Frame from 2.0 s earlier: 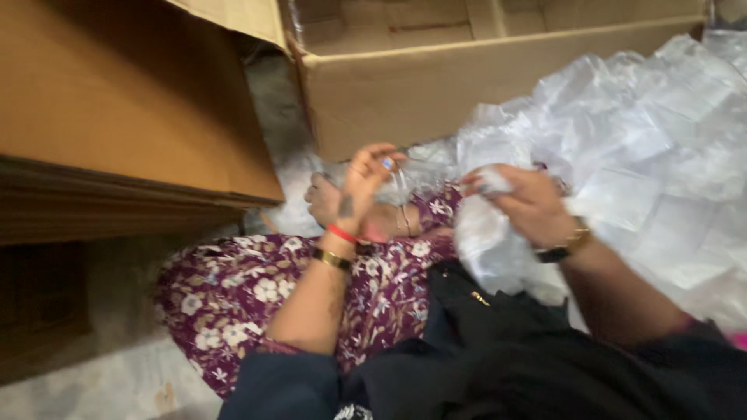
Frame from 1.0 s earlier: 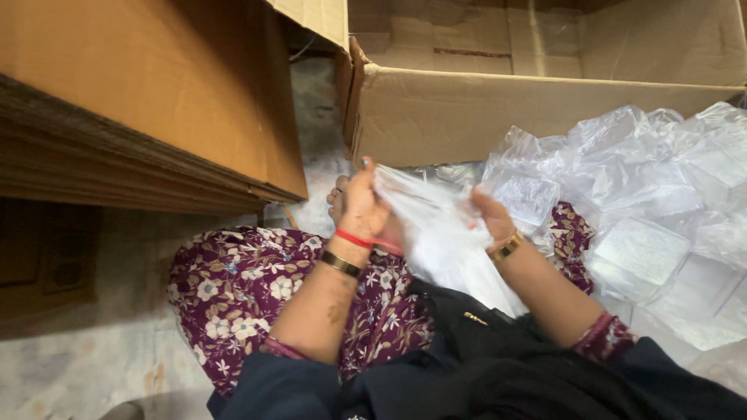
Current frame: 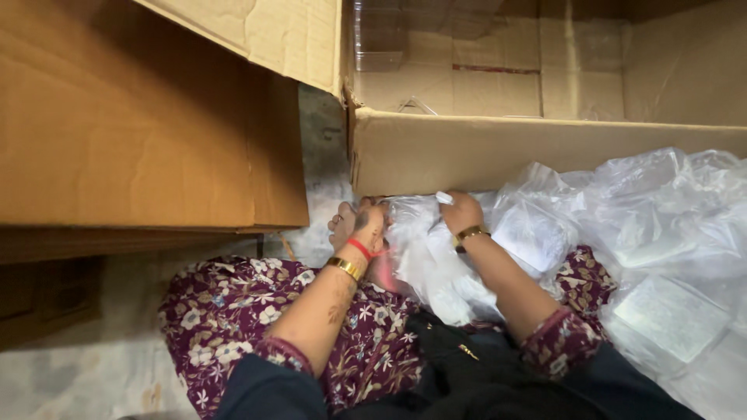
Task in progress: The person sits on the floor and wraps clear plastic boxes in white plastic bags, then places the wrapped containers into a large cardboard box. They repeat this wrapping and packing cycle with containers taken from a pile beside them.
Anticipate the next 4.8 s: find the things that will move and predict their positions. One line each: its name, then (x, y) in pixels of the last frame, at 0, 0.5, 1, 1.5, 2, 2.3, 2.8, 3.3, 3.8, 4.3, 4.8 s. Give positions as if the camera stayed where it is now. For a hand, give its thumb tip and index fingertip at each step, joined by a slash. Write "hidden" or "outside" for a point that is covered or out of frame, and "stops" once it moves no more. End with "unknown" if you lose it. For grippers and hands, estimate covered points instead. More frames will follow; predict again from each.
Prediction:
bunch of white plastic bags: (441, 274) (447, 296) (440, 302) (478, 333) outside (701, 364) (742, 410) outside (500, 250) (466, 193) (470, 227)
clear plastic box: (409, 219) (421, 247) (419, 248) (445, 256) (501, 235) (531, 239) hidden hidden hidden hidden hidden
thin white plastic bag: (411, 222) (422, 247) (421, 247) (450, 252) (501, 224) (532, 221) hidden hidden hidden hidden hidden
left hand: (386, 200)/(385, 194) (399, 222)/(403, 217) (397, 208)/(396, 208) (418, 231)/(413, 217) (496, 225)/(464, 219) (513, 266)/(476, 220) (446, 310)/(420, 258) (459, 305)/(437, 250) (482, 279)/(493, 257) (421, 210)/(426, 200) (427, 232)/(430, 230)
right hand: (435, 193)/(434, 183) (448, 229)/(442, 218) (434, 245)/(430, 234) (480, 289)/(483, 261) outside (716, 347)/outside outside outside (545, 225)/(515, 220) (413, 9)/(412, 27) (393, 3)/(389, 10)

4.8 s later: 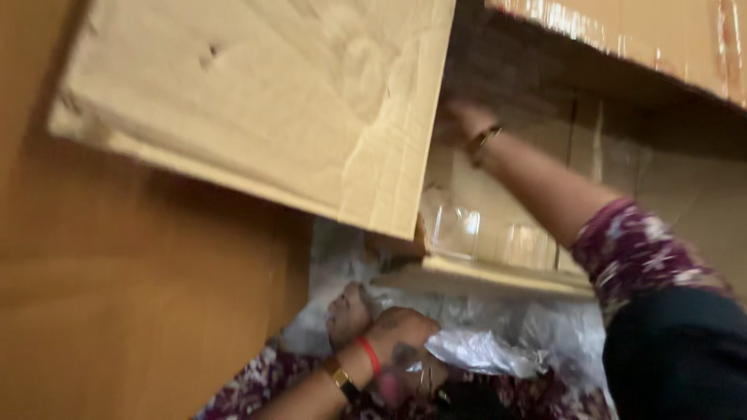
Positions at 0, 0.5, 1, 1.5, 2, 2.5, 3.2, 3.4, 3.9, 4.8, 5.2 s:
bunch of white plastic bags: (479, 352) outside (458, 369) (445, 353) (446, 351) (444, 349) (455, 359) (444, 358) (452, 357) (468, 357) (409, 277)
clear plastic box: hidden (464, 378) (435, 324) (458, 326) (458, 326) (458, 326) (458, 326) (458, 326) (458, 326) (458, 326) hidden
clear plastic box: hidden hidden hidden hidden hidden hidden hidden hidden (517, 122) (586, 129) (580, 332)
left hand: (430, 347)/(432, 341) (434, 407)/(434, 397) (407, 349)/(418, 339) (396, 346)/(399, 339) (406, 351)/(403, 341) (406, 357)/(406, 342) (411, 350)/(409, 346) (408, 352)/(407, 347) (407, 350)/(408, 342) (423, 357)/(422, 344) (423, 293)/(459, 282)
right hand: (442, 92)/(433, 93) (513, 387)/(518, 315) (427, 301)/(438, 273) (538, 96)/(540, 98) (537, 73)/(542, 85) (496, 84)/(497, 80) (554, 91)/(544, 104) (552, 87)/(525, 104) (558, 80)/(539, 92) (608, 120)/(624, 102) (672, 372)/(630, 331)

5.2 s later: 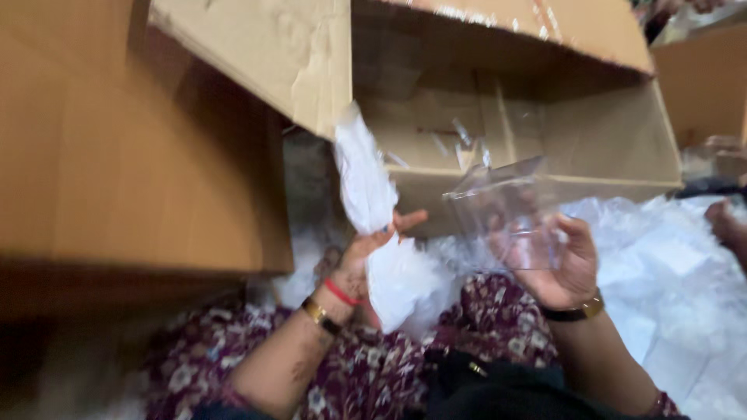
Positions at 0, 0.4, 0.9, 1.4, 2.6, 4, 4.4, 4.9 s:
bunch of white plastic bags: (376, 222) (366, 217) (313, 196) (377, 242) (350, 234) (388, 214) stops
clear plastic box: (504, 216) (461, 237) (413, 259) (427, 250) hidden hidden hidden hidden
clear plastic box: hidden hidden hidden hidden (424, 105) (430, 249) stops
left hand: (389, 229)/(416, 217) (390, 227)/(384, 205) (324, 211)/(301, 189) (383, 256)/(386, 232) (323, 257)/(358, 228) (398, 254)/(410, 213) (399, 257)/(409, 212) (394, 255)/(404, 213)
right hand: (565, 218)/(534, 202) (497, 246)/(495, 232) (435, 259)/(434, 259) (412, 276)/(415, 244) (424, 101)/(430, 96) (454, 264)/(456, 200) (451, 267)/(456, 201) (440, 273)/(453, 204)

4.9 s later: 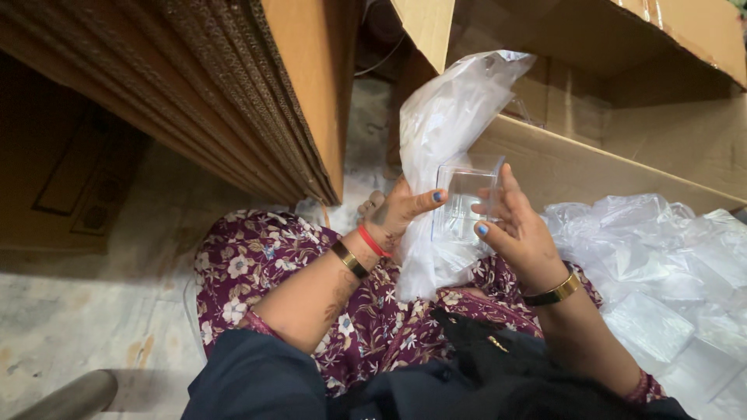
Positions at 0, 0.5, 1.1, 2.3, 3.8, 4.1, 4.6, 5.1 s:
bunch of white plastic bags: (441, 163) (446, 172) (434, 186) (408, 162) (361, 218) (358, 204) (361, 152) (392, 248)
stack of clear plastic boxes: hidden hidden hidden hidden (462, 61) (495, 62) (540, 214) (475, 206)
left hand: (444, 195)/(457, 164) (455, 208)/(445, 151) (451, 203)/(446, 168) (411, 169)/(411, 148) (339, 170)/(340, 166) (346, 159)/(350, 155) (368, 145)/(372, 148) (395, 258)/(390, 235)
right hand: (481, 227)/(506, 168) (465, 234)/(478, 183) (487, 218)/(481, 201) (521, 201)/(527, 186) (472, 23)/(468, 31) (503, 55)/(502, 52) (590, 231)/(555, 194) (523, 197)/(493, 187)

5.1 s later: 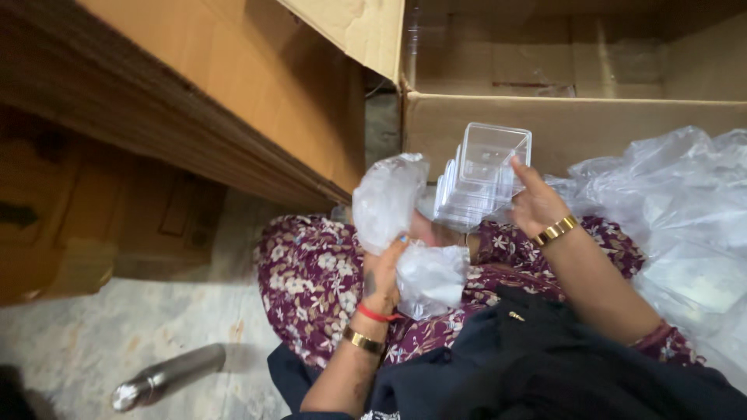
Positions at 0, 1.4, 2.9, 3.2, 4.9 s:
bunch of white plastic bags: (403, 233) (498, 269) (566, 180) (564, 211) hidden
left hand: (404, 242)/(402, 223) (476, 250)/(475, 252) (472, 130)/(469, 123) (468, 134)/(468, 124) (380, 255)/(371, 242)
right hand: (515, 160)/(497, 159) (506, 243)/(500, 235) (537, 135)/(536, 126) (533, 184)/(533, 168) outside

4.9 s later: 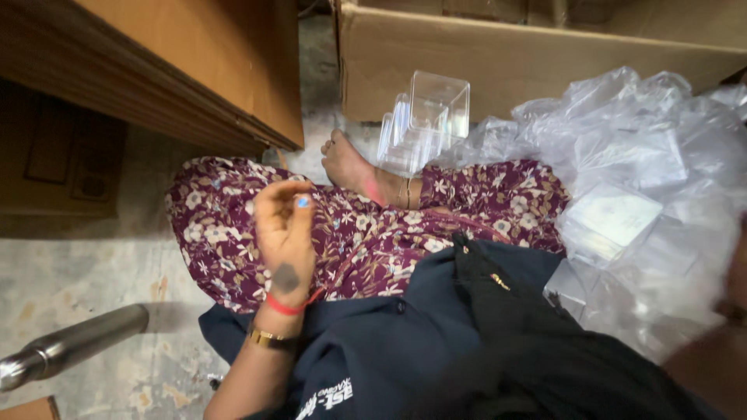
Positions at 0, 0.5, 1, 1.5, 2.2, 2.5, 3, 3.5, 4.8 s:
bunch of white plastic bags: hidden (447, 206) (459, 217) (467, 216) (486, 172) (475, 161) (476, 158) (458, 204) (536, 203)
clear plastic box: (440, 105) (440, 105) (440, 105) (440, 105) (443, 106) (438, 110) (441, 111) (434, 130) hidden
thin white plastic bag: hidden hidden (438, 217) (425, 170) (435, 133) (425, 130) (429, 129) (431, 134) hidden
left hand: (308, 197)/(298, 184) (413, 185)/(413, 180) (416, 195)/(417, 198) (371, 120)/(392, 125) (412, 74)/(404, 78) (410, 70)/(396, 75) (409, 84)/(403, 79) (397, 106)/(401, 97) (431, 210)/(419, 155)
right hand: (671, 221)/(683, 190) (465, 169)/(446, 168) (489, 179)/(452, 183) (470, 192)/(461, 193) (478, 107)/(475, 99) (477, 99)/(472, 89) (479, 102)/(479, 86) (452, 135)/(443, 133) (534, 206)/(522, 191)

